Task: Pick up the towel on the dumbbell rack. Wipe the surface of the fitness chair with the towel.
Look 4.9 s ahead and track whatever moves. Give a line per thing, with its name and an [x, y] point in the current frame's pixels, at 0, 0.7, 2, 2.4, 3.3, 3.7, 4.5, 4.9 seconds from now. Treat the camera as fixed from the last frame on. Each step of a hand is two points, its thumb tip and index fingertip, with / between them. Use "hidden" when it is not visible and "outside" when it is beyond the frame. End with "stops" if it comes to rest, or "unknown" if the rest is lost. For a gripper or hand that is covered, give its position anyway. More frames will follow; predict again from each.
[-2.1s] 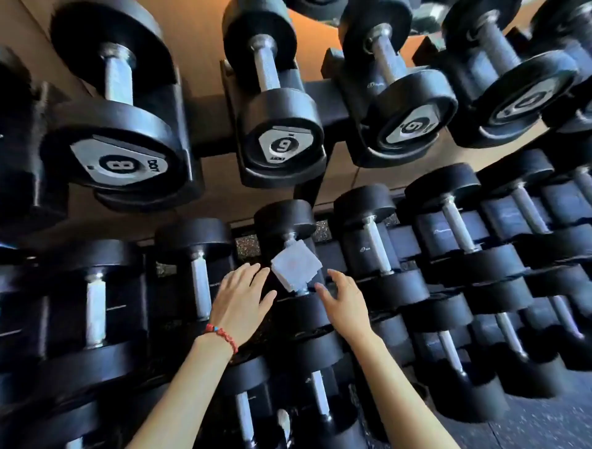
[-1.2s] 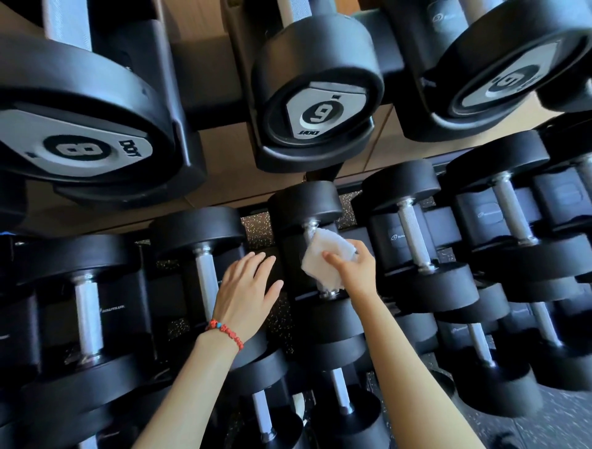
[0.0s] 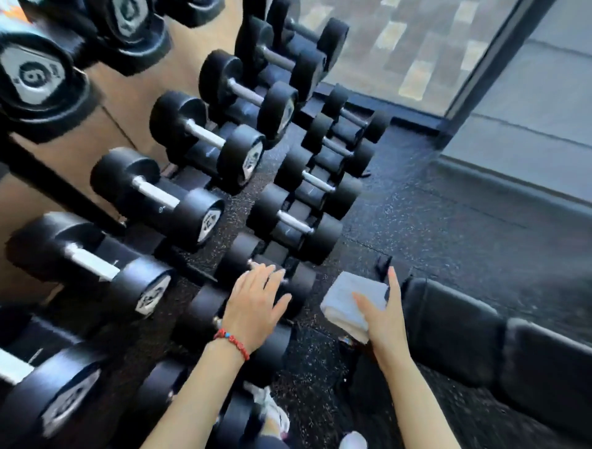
folded white towel: [354, 305] [536, 387] [438, 332] [441, 320] [453, 311] [464, 330] [489, 367] [497, 324]
left hand: [286, 297]/[278, 278] [446, 340]/[435, 317] [413, 320]/[411, 305] [412, 318]/[411, 304] [416, 313]/[416, 297] [420, 317]/[421, 301] [444, 332]/[445, 317] [450, 332]/[450, 315]
right hand: [355, 290]/[386, 262] [525, 376]/[536, 368] [425, 326]/[436, 323] [428, 314]/[440, 310] [443, 306]/[452, 303] [450, 324]/[461, 322] [476, 359]/[485, 356] [485, 315]/[496, 311]

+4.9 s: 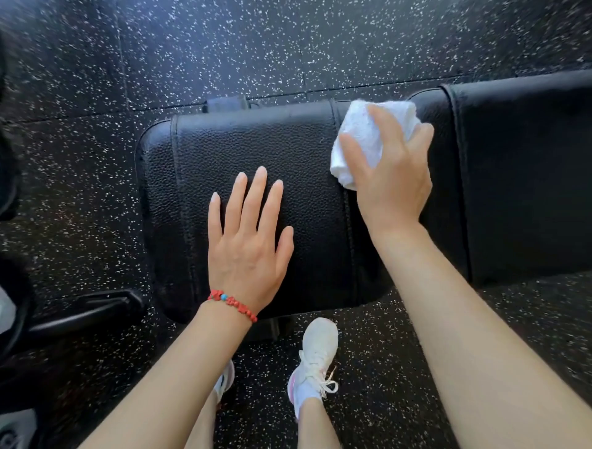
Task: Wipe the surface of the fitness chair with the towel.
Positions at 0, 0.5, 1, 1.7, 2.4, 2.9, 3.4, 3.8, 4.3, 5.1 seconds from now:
folded white towel: [372, 142] [369, 140] [454, 243] [456, 247] [503, 230] [513, 240] [505, 123] [517, 155] [518, 236] outside
left hand: [282, 221]/[271, 180] [281, 220]/[271, 180] [347, 212]/[337, 171] [345, 212]/[336, 171] [431, 213]/[422, 171] [426, 208]/[421, 168] [436, 204]/[422, 163] [461, 185]/[440, 142] [457, 186]/[436, 145] [515, 185]/[499, 141]
right hand: [343, 133]/[368, 105] [339, 140]/[364, 113] [424, 241]/[445, 211] [430, 247]/[447, 222] [471, 220]/[498, 193] [487, 234]/[501, 209] [487, 123]/[502, 95] [490, 158]/[509, 129] [497, 227]/[506, 204] [591, 95]/outside

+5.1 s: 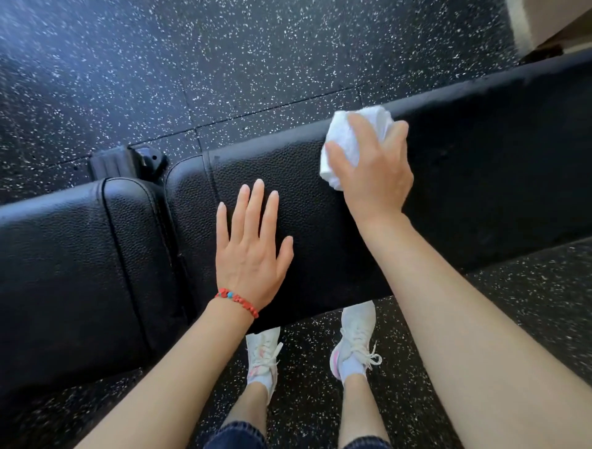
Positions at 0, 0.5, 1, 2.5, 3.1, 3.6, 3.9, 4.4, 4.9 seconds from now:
folded white towel: [355, 145] [317, 143] [377, 148] [497, 222] [463, 127] [488, 104] [527, 205] [514, 101] [526, 92]
left hand: [285, 231]/[268, 192] [290, 225]/[270, 187] [300, 216]/[278, 179] [393, 205]/[371, 168] [402, 194]/[384, 158] [414, 190]/[391, 155] [448, 168]/[425, 136] [460, 162]/[436, 129] [478, 147]/[453, 115]
right hand: [331, 144]/[352, 118] [297, 146]/[312, 123] [351, 151]/[369, 124] [468, 221]/[483, 197] [442, 126]/[463, 100] [464, 98]/[488, 73] [502, 199]/[508, 181] [494, 103]/[506, 74] [507, 95]/[516, 70]

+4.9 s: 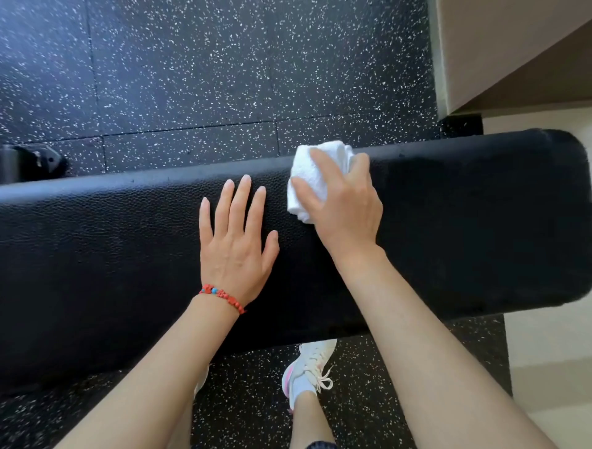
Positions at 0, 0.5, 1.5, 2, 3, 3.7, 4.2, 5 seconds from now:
folded white towel: [320, 180] [424, 167] [407, 270] [320, 319] [468, 281] [468, 189] [503, 174] [552, 225]
left hand: [270, 226]/[254, 188] [305, 230]/[295, 191] [266, 272]/[251, 235] [259, 302]/[246, 262] [366, 279]/[360, 243] [398, 238]/[388, 203] [437, 225]/[428, 188] [437, 225]/[427, 189]
right hand: [298, 180]/[315, 156] [396, 163]/[419, 141] [378, 265]/[400, 240] [305, 319]/[321, 291] [442, 276]/[464, 255] [445, 188]/[462, 163] [484, 170]/[497, 151] [529, 222]/[543, 200]

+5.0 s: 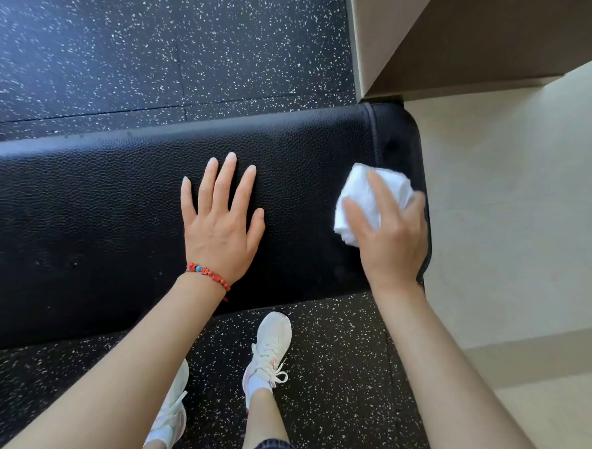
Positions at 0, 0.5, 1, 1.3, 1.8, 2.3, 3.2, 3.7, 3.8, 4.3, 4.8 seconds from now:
folded white towel: [372, 203] [331, 285] [322, 411] outside hidden hidden hidden hidden hidden hidden outside
left hand: [256, 204]/[245, 166] [256, 242]/[249, 204] [211, 359]/[226, 300] outside unknown
right hand: [346, 199]/[367, 177] [306, 281]/[331, 257] [300, 384]/[341, 360] outside unknown

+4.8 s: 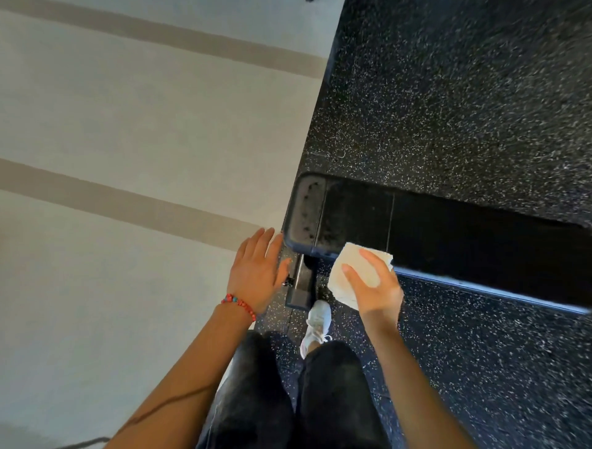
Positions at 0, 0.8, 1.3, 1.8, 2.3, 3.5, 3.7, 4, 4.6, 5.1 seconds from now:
folded white towel: [360, 275] [316, 230] [318, 184] [313, 194] [323, 235] [362, 197] [370, 199] [353, 206] [372, 241] [335, 248]
left hand: [286, 257]/[276, 243] [291, 226]/[289, 216] [290, 228]/[290, 215] [290, 228]/[290, 214] [298, 225]/[297, 211] [314, 222]/[312, 206] [314, 222]/[311, 207] [314, 222]/[312, 207] [315, 223]/[314, 208] [316, 228]/[315, 213]
right hand: [344, 266]/[358, 249] [305, 229]/[313, 217] [309, 180]/[319, 173] [304, 190]/[313, 184] [311, 233]/[322, 225] [353, 192]/[366, 184] [361, 193]/[374, 187] [346, 203]/[357, 196] [361, 236]/[374, 230] [328, 244]/[336, 237]

